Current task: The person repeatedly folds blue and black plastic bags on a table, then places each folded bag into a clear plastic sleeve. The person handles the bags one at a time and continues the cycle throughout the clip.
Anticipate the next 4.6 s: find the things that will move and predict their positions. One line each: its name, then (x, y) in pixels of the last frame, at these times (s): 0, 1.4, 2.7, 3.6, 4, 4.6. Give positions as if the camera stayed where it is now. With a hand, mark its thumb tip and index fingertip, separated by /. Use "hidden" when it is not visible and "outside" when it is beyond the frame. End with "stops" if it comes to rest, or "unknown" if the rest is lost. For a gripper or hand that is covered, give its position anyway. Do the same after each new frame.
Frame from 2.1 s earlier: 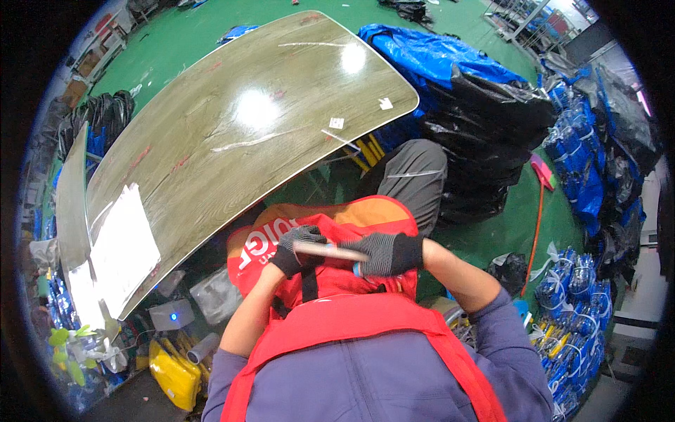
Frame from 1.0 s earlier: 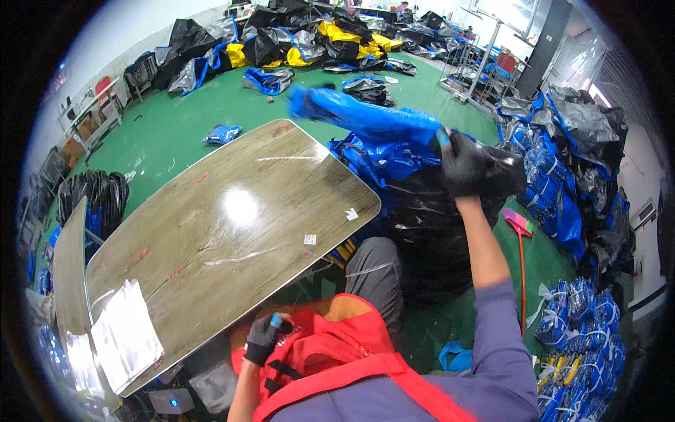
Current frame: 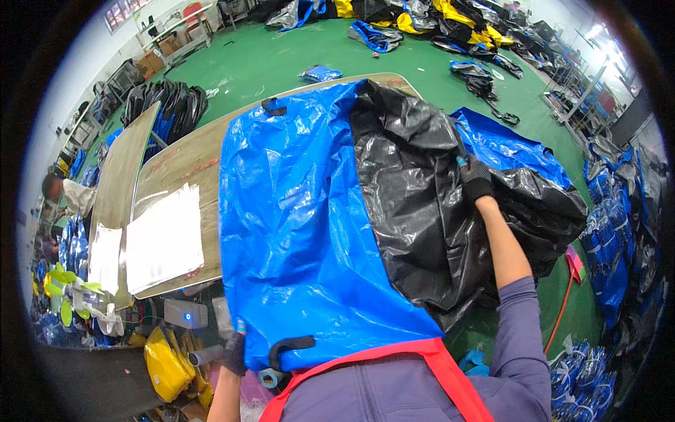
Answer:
blue and black plastic bag: (337, 222) (340, 209) (334, 201) (327, 181) (337, 214) (338, 233)
left hand: (236, 321)/(248, 320) (219, 184)/(214, 189) (427, 227)/(435, 208) (367, 181)/(369, 151) (304, 177)/(305, 163) (267, 228)/(265, 192)
right hand: (460, 156)/(464, 150) (358, 180)/(349, 157) (384, 176)/(376, 161) (399, 101)/(400, 89) (408, 164)/(392, 144) (402, 187)/(398, 155)

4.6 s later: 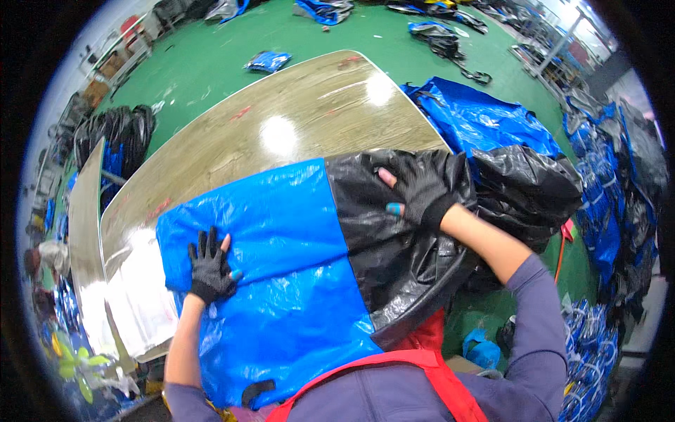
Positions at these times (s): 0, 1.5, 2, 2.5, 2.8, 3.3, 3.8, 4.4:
blue and black plastic bag: (316, 258) (318, 221) (305, 224) (330, 212) (339, 205) (348, 212) (332, 221) (307, 231)
left hand: (239, 269)/(227, 230) (374, 222)/(388, 198) (189, 331)/(185, 318) (166, 281)/(146, 267) (237, 243)/(231, 215) (358, 221)/(365, 192) (264, 260)/(282, 263) (197, 306)/(194, 303)
right hand: (380, 202)/(371, 162) (389, 200)/(391, 189) (392, 170)/(397, 165) (424, 182)/(431, 181) (427, 186)/(435, 153) (429, 255)/(426, 232) (370, 173)/(377, 163) (370, 165)/(387, 161)

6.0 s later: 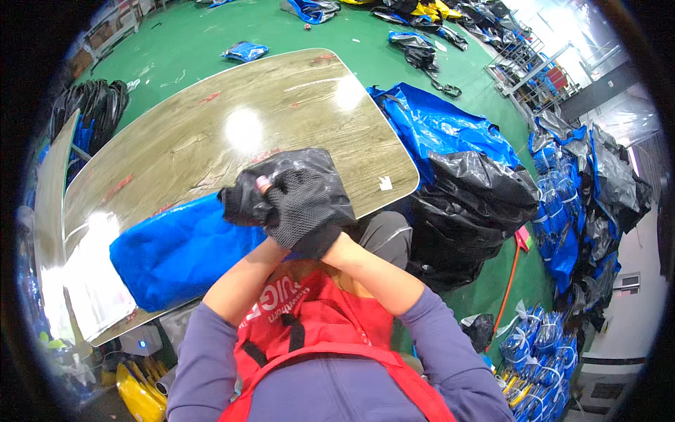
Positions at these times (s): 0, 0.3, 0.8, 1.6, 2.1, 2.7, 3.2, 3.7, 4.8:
blue and black plastic bag: (237, 227) (237, 238) (233, 242) (247, 202) (262, 196) (285, 262) (285, 208) (301, 216) (254, 295)
clear plastic sleeve: hidden hidden hidden hidden hidden (92, 280) (98, 283) (174, 235) (201, 203)
left hand: (338, 233)/(335, 207) (265, 244)/(255, 207) (230, 257)/(216, 222) (182, 249)/(187, 217) (284, 206)/(280, 168) (250, 216)/(262, 200) (107, 270)/(102, 267) (218, 237)/(215, 231) (193, 274)/(178, 263)
right hand: (286, 204)/(285, 177) (272, 238)/(264, 200) (246, 247)/(244, 211) (245, 270)/(232, 253) (278, 257)/(272, 242) (325, 235)/(313, 218) (321, 200)/(319, 198) (345, 201)/(342, 189) (273, 231)/(280, 234)

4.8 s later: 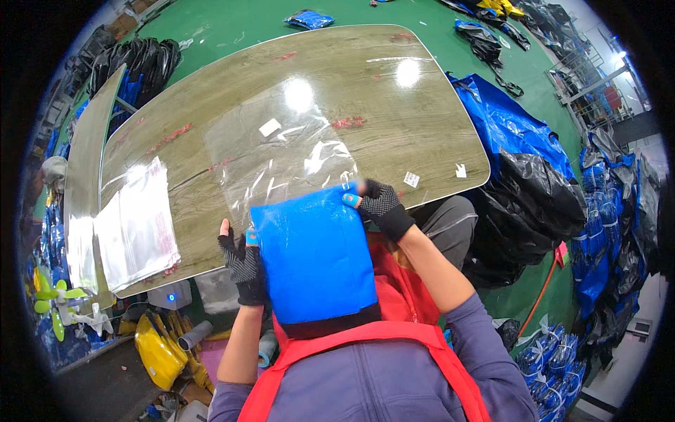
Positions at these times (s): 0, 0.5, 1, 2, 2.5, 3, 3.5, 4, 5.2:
blue and black plastic bag: (314, 262) (326, 269) (332, 266) (342, 271) (334, 274) (350, 269) (350, 272) (337, 275) (342, 272)
clear plastic sleeve: (283, 158) (305, 179) (336, 182) (343, 213) (330, 216) (355, 221) (346, 231) (342, 248) (345, 262)
left hand: (251, 233)/(234, 220) (289, 268)/(279, 247) (274, 259)/(274, 251) (333, 329)/(322, 287) (304, 288)/(303, 263) (322, 282)/(316, 263) (307, 270)/(306, 253) (304, 284)/(307, 261) (316, 291)/(311, 263)
right hand: (346, 199)/(350, 203) (372, 233)/(365, 231) (367, 272)/(364, 257) (374, 280)/(373, 250) (379, 289)/(367, 267) (380, 282)/(372, 268) (383, 272)/(371, 259) (375, 276)/(366, 255) (375, 257)/(371, 236)

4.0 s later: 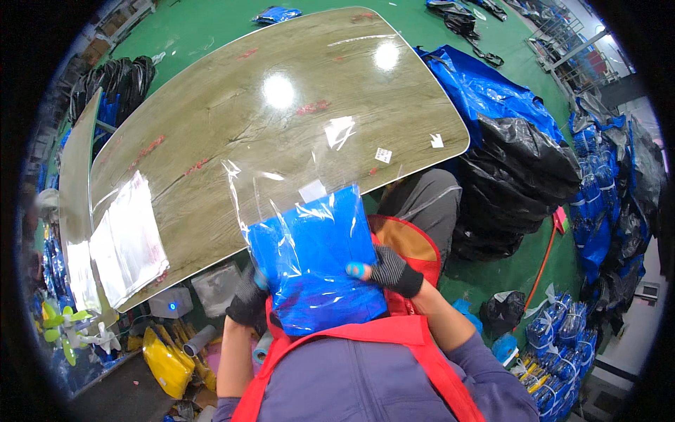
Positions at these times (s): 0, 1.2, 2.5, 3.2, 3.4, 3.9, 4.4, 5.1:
blue and black plastic bag: (316, 262) (322, 258) (292, 240) (303, 257) (307, 246) (286, 252) (300, 260) (290, 259)
clear plastic sleeve: (309, 232) (315, 246) (296, 257) (298, 240) (299, 223) (281, 233) (293, 242) (284, 243)
left hand: (283, 274)/(288, 251) (297, 281)/(293, 253) (247, 220)/(233, 194) (222, 155)/(234, 172) (208, 123)/(235, 135) (211, 200)/(233, 186) (235, 192)/(243, 187) (213, 175)/(232, 172)
right hand: (353, 259)/(346, 239) (351, 239)/(348, 218) (321, 220)/(324, 176) (311, 126)/(317, 144) (289, 104)/(289, 122) (304, 149)/(281, 145) (318, 159)/(319, 166) (227, 173)/(227, 161)

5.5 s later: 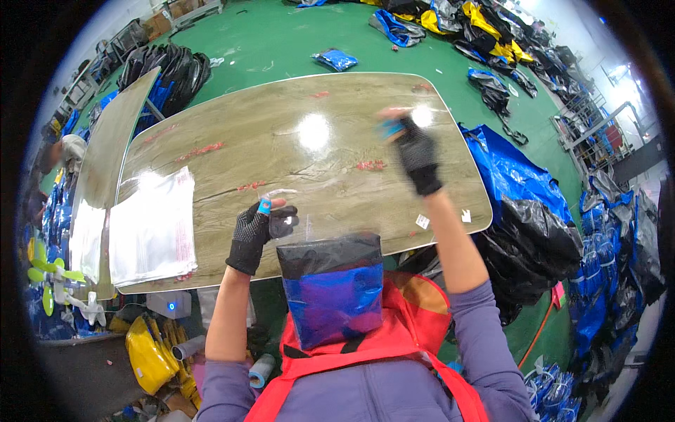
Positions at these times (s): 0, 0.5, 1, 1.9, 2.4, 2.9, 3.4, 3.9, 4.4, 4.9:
blue and black plastic bag: (332, 290) (332, 290) (333, 292) (320, 295) (302, 287) (358, 63) (345, 59) stops
blue and black plastic bag: (522, 198) (522, 198) (522, 198) (522, 198) (534, 200) (545, 188) (425, 220) (382, 195) (382, 218) (396, 220)
clear plastic sleeve: (331, 276) (331, 279) (332, 282) (319, 291) (302, 280) (358, 63) (345, 59) stops
left hand: (266, 202)/(285, 203) (277, 219)/(288, 211) (283, 226)/(284, 213) (250, 276)/(265, 265) (286, 248)/(289, 236) (298, 135)/(292, 122) (254, 230)/(226, 180) (200, 200)/(199, 190) (197, 247)/(190, 230) (308, 114)/(294, 97)
right hand: (380, 132)/(374, 118) (320, 148)/(323, 142) (299, 211)/(298, 199) (394, 256)/(379, 245) (484, 205)/(495, 193) (494, 256)/(495, 246) (485, 227)/(498, 233) (477, 211)/(484, 209) (518, 228)/(521, 228) (474, 231)/(475, 222)

